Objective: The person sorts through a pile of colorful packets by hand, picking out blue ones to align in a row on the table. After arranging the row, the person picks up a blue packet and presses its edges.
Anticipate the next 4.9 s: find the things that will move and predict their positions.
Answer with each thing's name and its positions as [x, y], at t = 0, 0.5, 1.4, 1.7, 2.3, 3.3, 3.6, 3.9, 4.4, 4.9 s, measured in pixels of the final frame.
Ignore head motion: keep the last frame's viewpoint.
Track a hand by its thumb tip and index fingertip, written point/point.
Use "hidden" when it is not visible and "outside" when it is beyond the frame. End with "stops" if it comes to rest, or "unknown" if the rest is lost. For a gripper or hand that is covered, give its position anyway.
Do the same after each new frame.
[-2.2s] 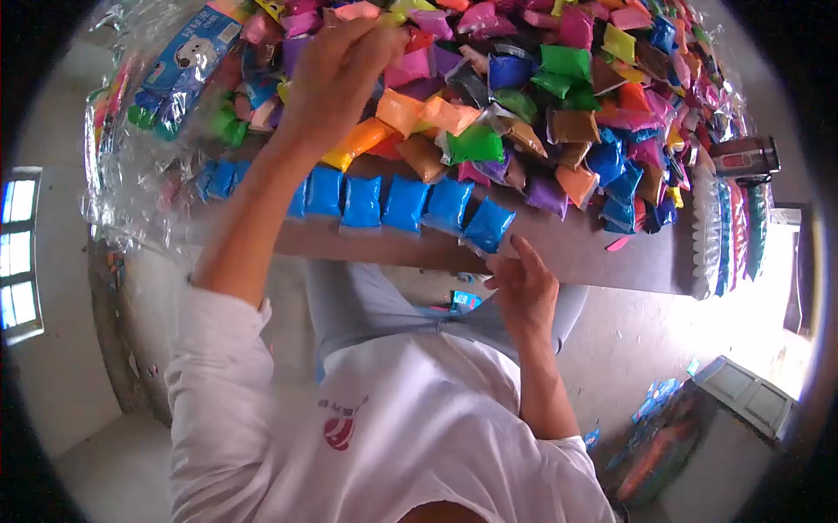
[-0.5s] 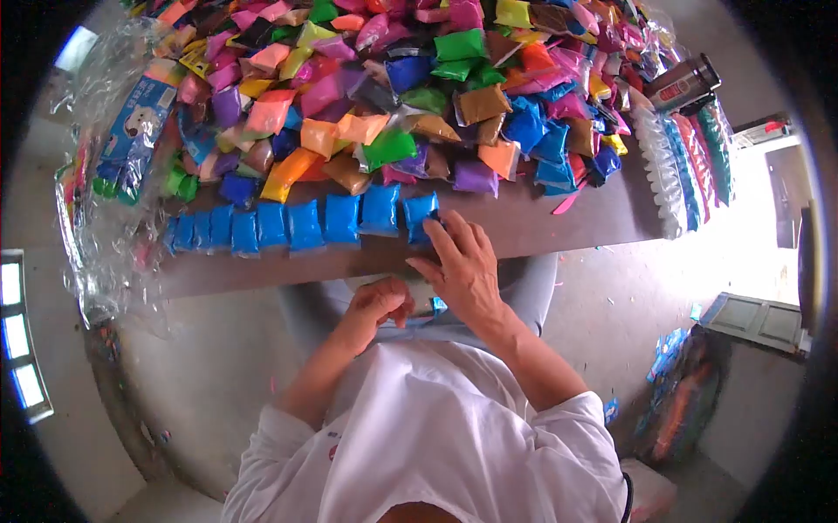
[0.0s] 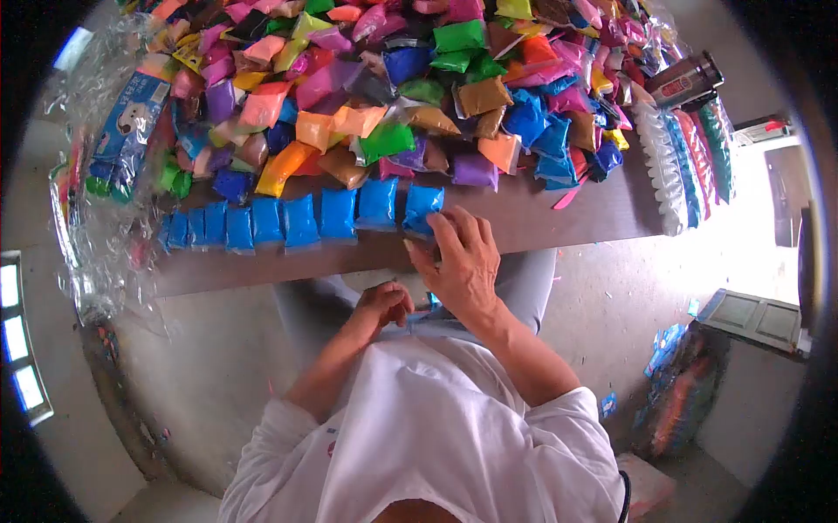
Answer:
left hand: [399, 290]/[405, 300] [394, 283]/[398, 293] [393, 275]/[398, 289] stops
right hand: [421, 244]/[432, 218] [408, 240]/[418, 227] [416, 228]/[417, 226] [449, 224]/[450, 227] [447, 237]/[443, 248] [444, 248]/[449, 229] [431, 230]/[426, 208] [427, 216]/[418, 194] [420, 224]/[417, 201] [545, 209]/[554, 199]

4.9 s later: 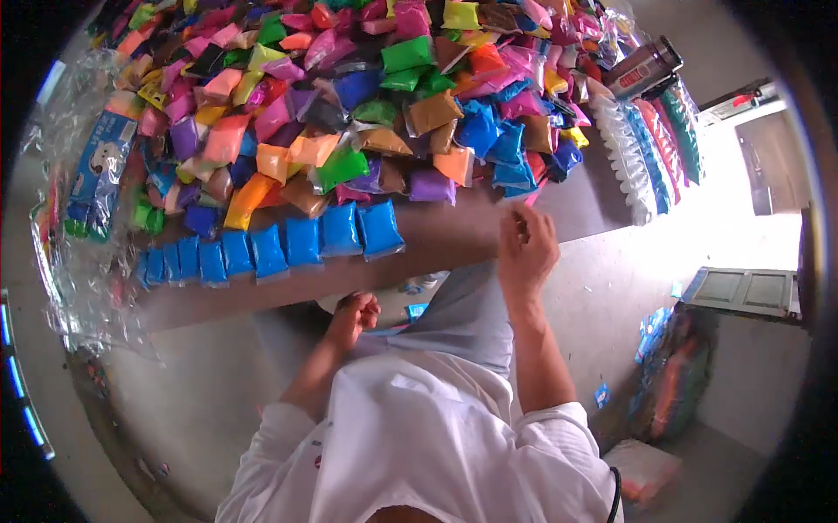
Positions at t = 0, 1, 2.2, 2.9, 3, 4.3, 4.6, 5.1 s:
teal-blue packet: [513, 179] [519, 190] [419, 232] [516, 135] stops
left hand: [366, 295]/[371, 303] [367, 294]/[373, 303] [367, 293]/[375, 303] [368, 294]/[373, 303] [368, 294]/[374, 303] [366, 301]/[368, 304] [366, 317]/[365, 319] [305, 313]/[301, 306]
right hand: [504, 217]/[513, 205] [534, 200]/[534, 208] [436, 257]/[444, 239] [436, 248]/[448, 231] [437, 245]/[450, 228] [537, 127]/[558, 112] [448, 203]/[454, 187] [370, 100]/[367, 91]

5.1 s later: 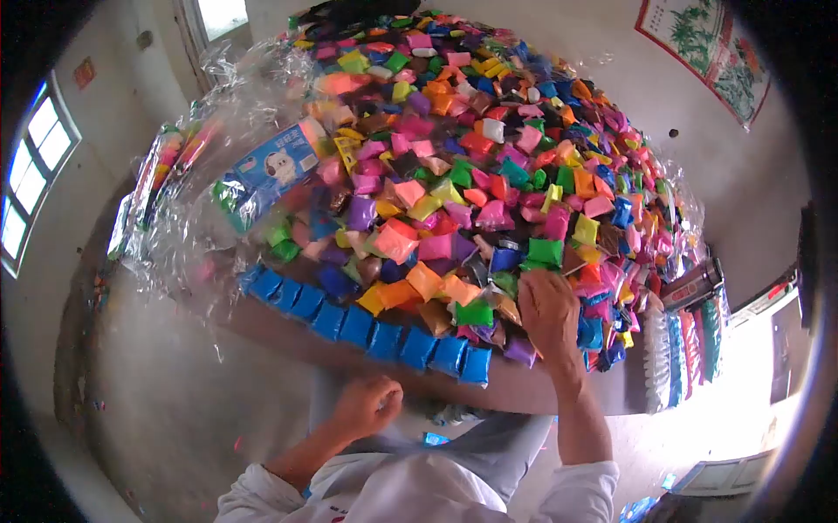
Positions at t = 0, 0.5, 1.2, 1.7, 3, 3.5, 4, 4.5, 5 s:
left hand: [399, 398]/[399, 392] [402, 374]/[394, 375] [397, 372]/[390, 377] [396, 380]/[389, 379] [401, 373]/[391, 375] stops
right hand: [527, 285]/[529, 279] [475, 159]/[472, 141] [521, 135]/[527, 130] [502, 78]/[507, 74] [492, 101]/[500, 90] [539, 89]/[541, 95] [496, 110]/[501, 103] [463, 155]/[465, 154] [514, 124]/[516, 122]

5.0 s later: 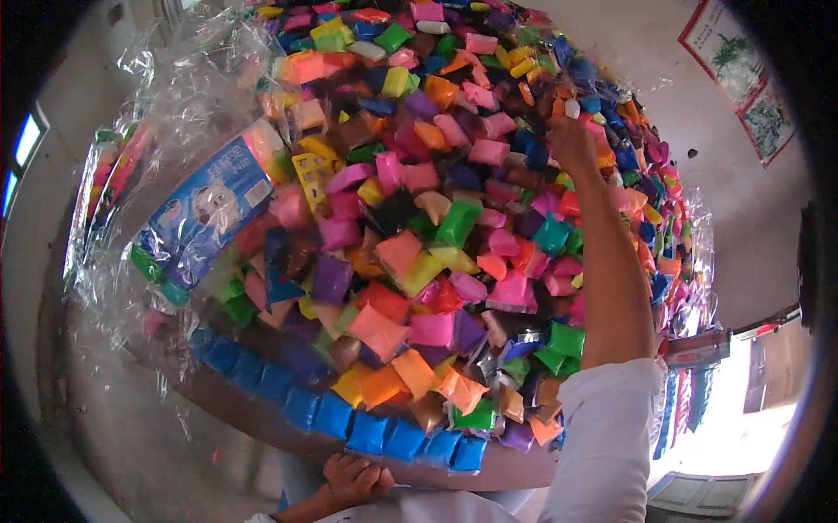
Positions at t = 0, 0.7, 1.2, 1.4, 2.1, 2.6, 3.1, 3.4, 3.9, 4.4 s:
teal-blue packet: hidden [564, 168] [536, 447] [501, 464] [499, 464] [496, 459] [493, 463] [495, 458] stops
right hand: [542, 139]/[543, 136] [587, 178]/[578, 167] [541, 464]/[549, 455] [510, 479]/[513, 472] [505, 485]/[518, 473] [498, 473]/[513, 460] [494, 481]/[506, 473] [498, 477]/[511, 469] [503, 478]/[512, 473] [501, 478]/[509, 476]

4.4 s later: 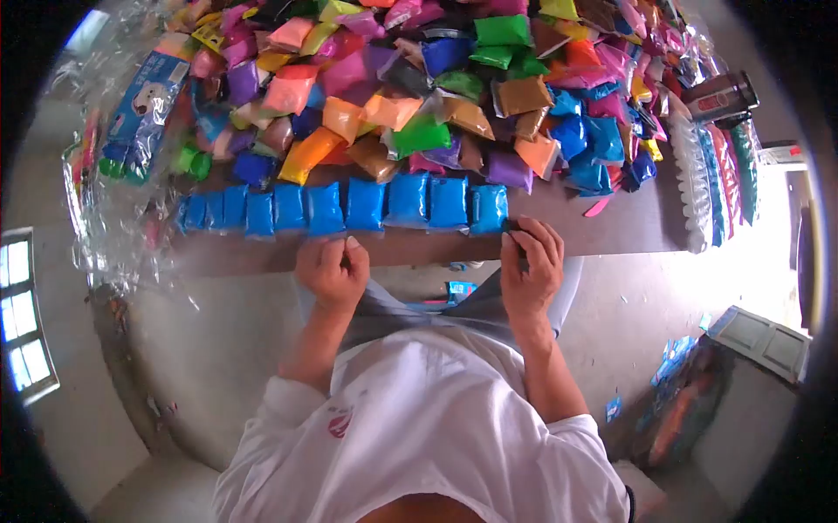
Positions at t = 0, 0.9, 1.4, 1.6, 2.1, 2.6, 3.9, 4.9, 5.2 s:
teal-blue packet: [488, 209] [488, 209] [488, 209] [488, 209] [488, 209] [488, 209] [488, 209] [499, 221] [582, 139]
right hand: [508, 239]/[516, 233] [495, 223]/[506, 205] [504, 223]/[509, 208] [504, 223]/[510, 209] [505, 223]/[511, 208] [503, 224]/[508, 210] [497, 229]/[513, 204] [495, 237]/[502, 202] [573, 161]/[583, 152]

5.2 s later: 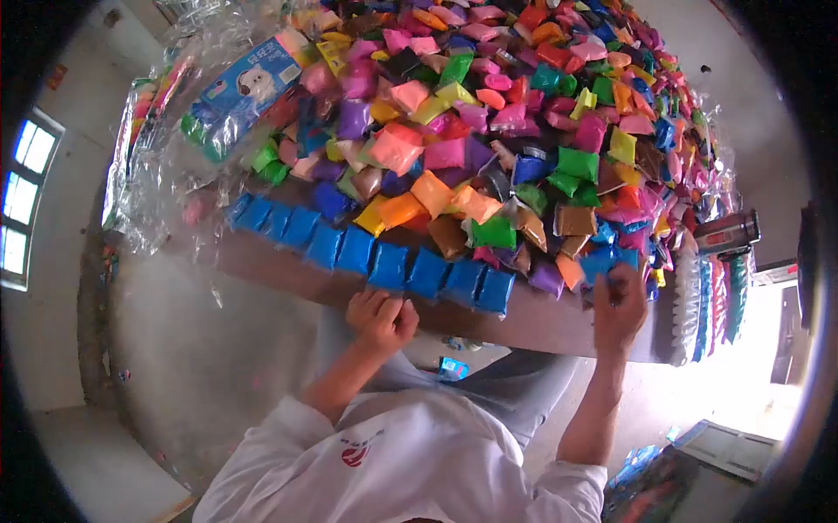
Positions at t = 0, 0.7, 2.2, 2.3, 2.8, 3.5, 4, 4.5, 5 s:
teal-blue packet: [610, 264] [606, 232] stops
teal-blue packet: hidden hidden [513, 227] [537, 283] [527, 318] [524, 317] [531, 308] [469, 355] [469, 357]
left hand: [406, 300]/[398, 308] [406, 303]/[398, 310] [407, 302]/[398, 308] [407, 302]/[399, 308] [407, 298]/[402, 302] [408, 299]/[403, 303] [407, 300]/[402, 303] [455, 361]/[449, 365] [464, 365]/[459, 379]
right hand: [600, 281]/[610, 276] [393, 142]/[381, 116] [517, 249]/[523, 227] [539, 295]/[544, 273] [545, 353]/[550, 339] [511, 339]/[536, 314] [524, 328]/[541, 319] [497, 358]/[482, 357] [486, 359]/[476, 356]

